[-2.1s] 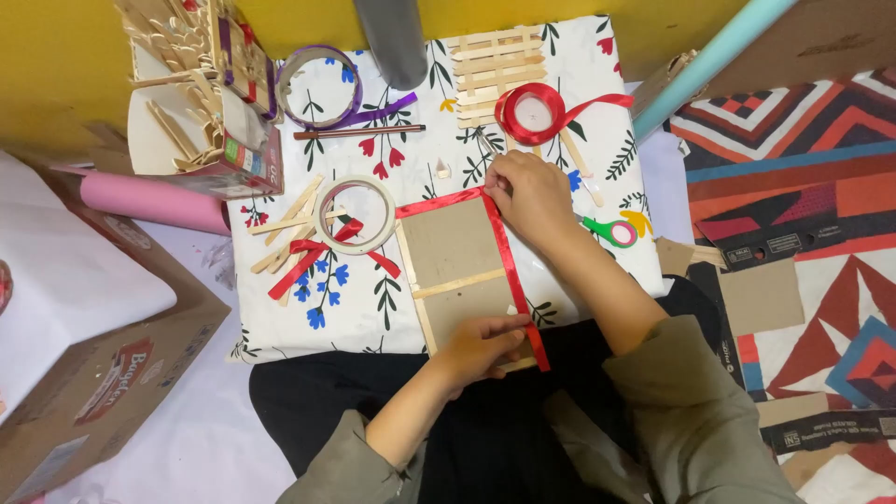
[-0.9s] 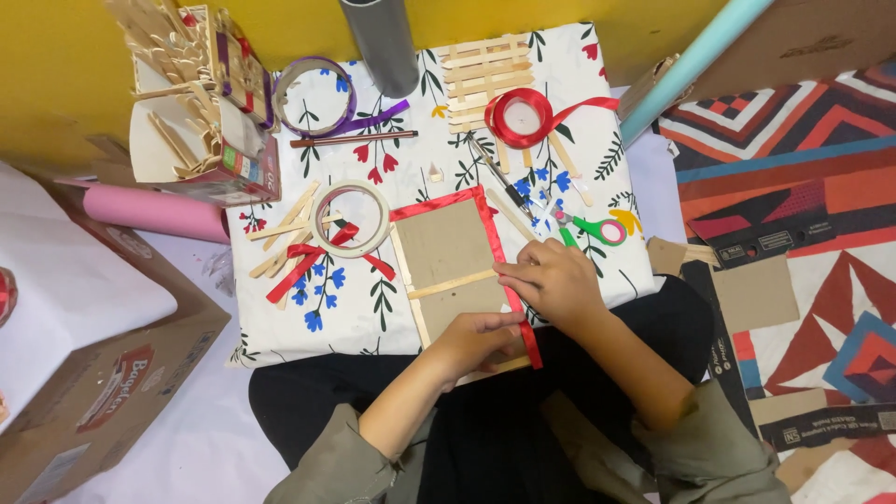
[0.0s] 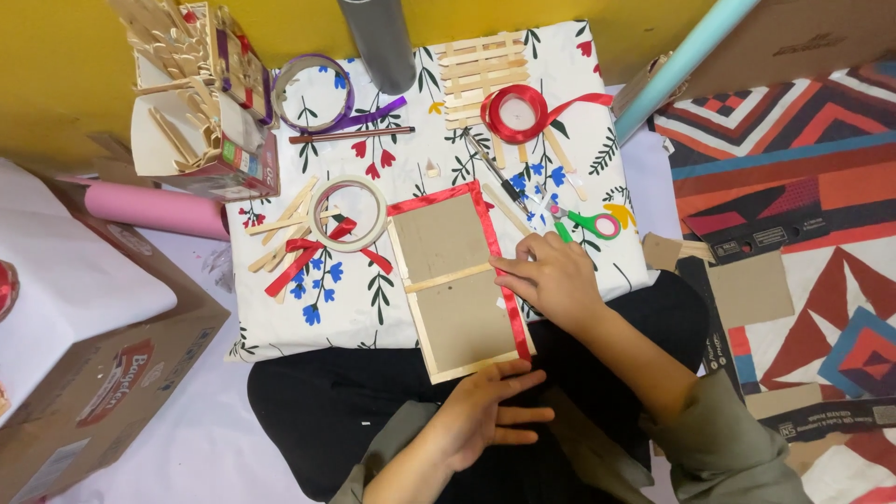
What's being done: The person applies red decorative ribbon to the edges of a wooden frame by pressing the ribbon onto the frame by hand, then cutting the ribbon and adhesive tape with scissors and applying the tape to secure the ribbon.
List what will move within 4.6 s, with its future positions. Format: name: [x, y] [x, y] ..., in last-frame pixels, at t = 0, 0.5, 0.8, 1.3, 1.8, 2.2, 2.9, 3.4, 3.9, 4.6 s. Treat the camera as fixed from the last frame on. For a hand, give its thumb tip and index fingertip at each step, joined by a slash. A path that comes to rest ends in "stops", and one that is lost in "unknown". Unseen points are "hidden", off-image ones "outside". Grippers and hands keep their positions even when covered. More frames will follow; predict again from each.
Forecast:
red ribbon strip: [497, 255] [502, 272] [506, 272] [508, 271] [507, 269] [508, 266] [510, 268] [507, 265] [508, 265] [512, 272]
left hand: [509, 376]/[526, 366] [487, 320]/[491, 298] [505, 329]/[490, 261] stops
right hand: [497, 281]/[495, 263] [511, 290]/[511, 269] [525, 356]/[531, 348] [539, 351]/[542, 349] [540, 349]/[540, 348] [540, 349]/[540, 346] [529, 366]/[536, 335] [514, 343]/[515, 295] [514, 274]/[514, 268] [514, 219]/[513, 215]

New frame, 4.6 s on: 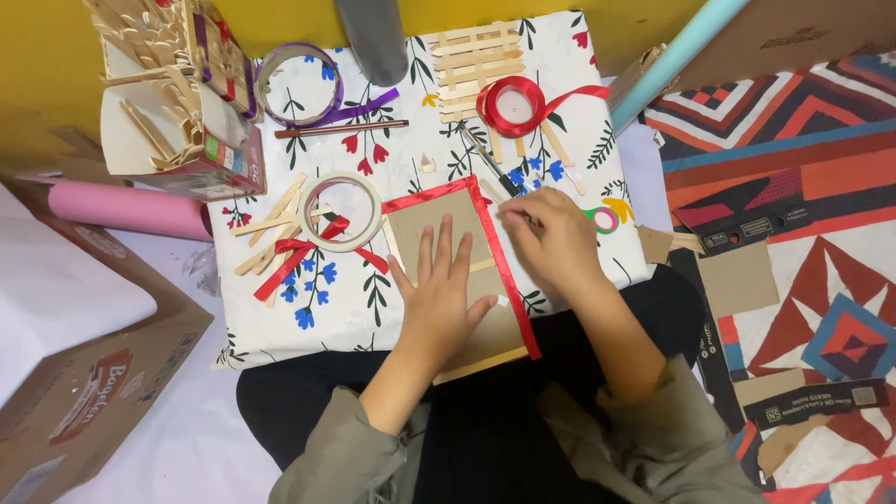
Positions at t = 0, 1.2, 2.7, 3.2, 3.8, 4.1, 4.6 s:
black and clear pen: [493, 165] [481, 159] [477, 168] [475, 172] [476, 173] [473, 174] [489, 178]
left hand: [494, 299]/[469, 237] [481, 260]/[460, 204] [485, 259]/[466, 206] [484, 259]/[465, 206] [485, 260]/[466, 207] [485, 259]/[464, 207] [497, 284]/[475, 224]
right hand: [506, 217]/[504, 213] [495, 196]/[498, 194] [488, 220]/[491, 221] [494, 220]/[493, 223] [495, 214]/[496, 224] [490, 220]/[499, 218] [541, 363]/[537, 364]

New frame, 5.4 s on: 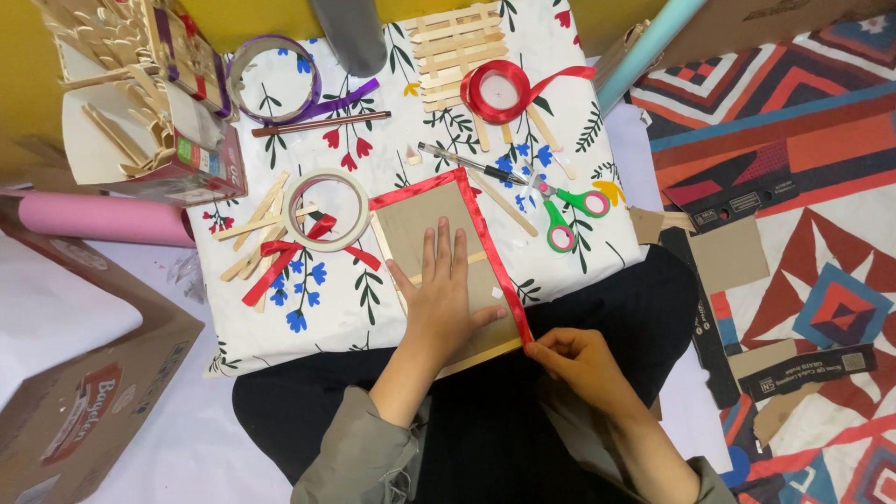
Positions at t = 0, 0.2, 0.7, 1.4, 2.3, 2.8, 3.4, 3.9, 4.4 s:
left hand: [509, 312]/[461, 231] [509, 311]/[461, 231] [509, 310]/[462, 230] [505, 310]/[460, 230] [506, 308]/[461, 226] [506, 310]/[481, 239] [505, 309]/[468, 225] stops
right hand: [531, 350]/[528, 360] [531, 349]/[532, 360] [534, 348]/[534, 362] [531, 350]/[532, 364] [521, 332]/[518, 339] [519, 324]/[512, 328] [522, 318]/[521, 317] [503, 266]/[509, 263] [501, 261]/[502, 262]

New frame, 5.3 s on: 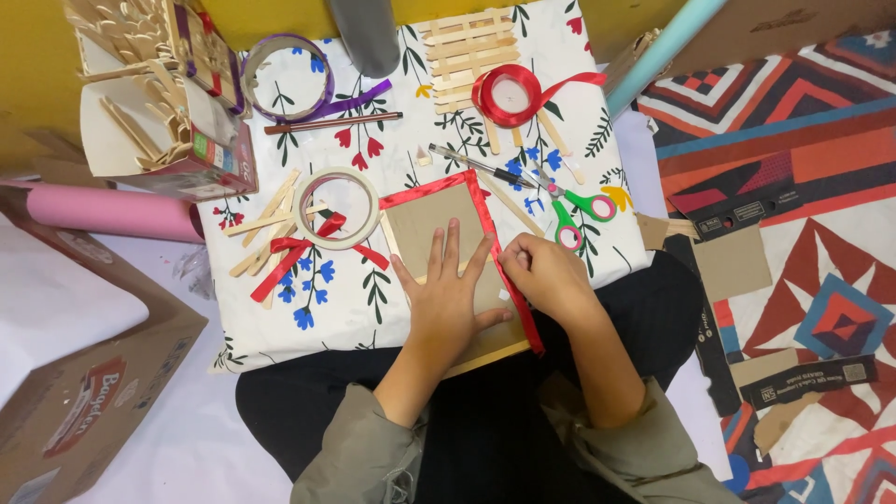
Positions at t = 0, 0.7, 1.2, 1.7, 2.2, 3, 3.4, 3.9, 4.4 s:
red ribbon strip: [501, 262] [501, 262] [501, 262] [496, 247] [496, 239] [490, 248] [496, 256] [498, 253] [506, 250]
left hand: [513, 317]/[491, 235] [515, 311]/[492, 239] [512, 312]/[489, 237] [414, 349]/[404, 332] [438, 313]/[421, 291] [443, 364]/[421, 368] [427, 400]/[432, 396] [390, 265]/[390, 252] [463, 307]/[474, 297]
right hand: [512, 262]/[512, 271] [521, 295]/[530, 279] [531, 346]/[545, 322] [521, 308]/[518, 317] [475, 252]/[496, 212] [462, 255]/[477, 210] [548, 234]/[556, 195] [521, 320]/[517, 337] [537, 310]/[539, 301]

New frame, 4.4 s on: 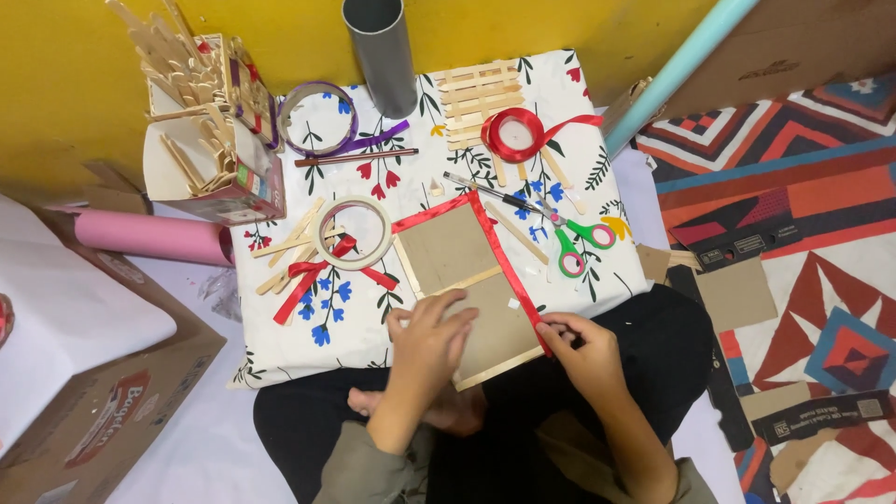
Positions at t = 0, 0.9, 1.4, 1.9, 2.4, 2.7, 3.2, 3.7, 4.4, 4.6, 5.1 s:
white tape roll: [351, 231] [351, 231] [351, 231] [350, 230] [343, 205] [342, 216] stops
small white paper scrap: [514, 302] [514, 302] [514, 302] [514, 302] [514, 302] [514, 302] [493, 307] [491, 304] hidden hidden hidden
left hand: [469, 325]/[480, 315] [496, 324]/[504, 303] [498, 306]/[491, 309] [379, 255]/[374, 243] [365, 230]/[362, 223] [375, 253]/[367, 236] [395, 283]/[400, 275] [403, 285]/[405, 280] stops
right hand: [540, 331]/[541, 323] [536, 329]/[530, 332] [532, 339]/[525, 343] [533, 337]/[521, 336] [521, 325]/[511, 328] [526, 317]/[531, 310] [498, 310]/[502, 306] [494, 307]/[498, 302] [562, 201]/[550, 201] [542, 160]/[537, 135] [557, 111]/[551, 105]

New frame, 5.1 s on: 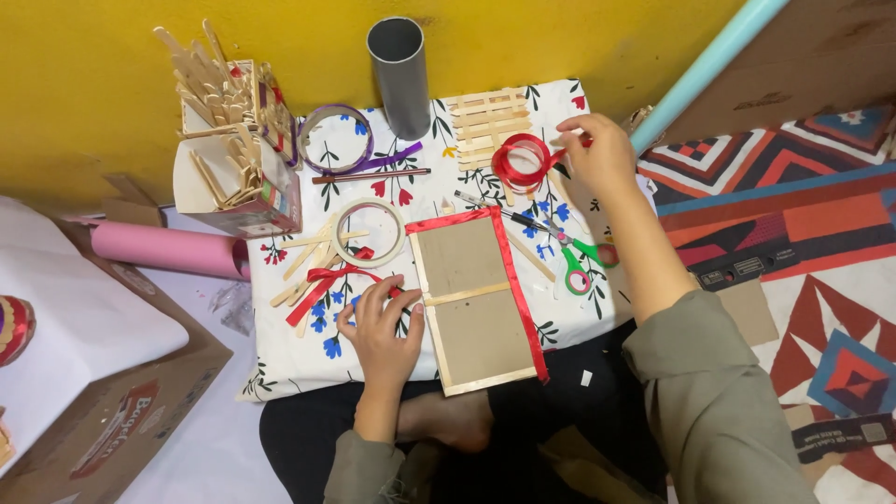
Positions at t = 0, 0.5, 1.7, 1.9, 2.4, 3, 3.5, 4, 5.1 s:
left hand: [421, 300]/[422, 294] [422, 300]/[421, 293] [456, 374]/[468, 373] [448, 374]/[458, 373] [475, 374]/[481, 369] [429, 330]/[433, 324] [427, 327]/[428, 300] [405, 308]/[410, 298] [426, 311]/[421, 313]
right hand: [566, 139]/[561, 133] [581, 179]/[582, 181] [492, 345]/[480, 341] [503, 338]/[505, 335] [514, 367]/[536, 348] [525, 305]/[523, 301] [508, 299]/[503, 299] [513, 285]/[511, 285] [507, 290]/[509, 288]

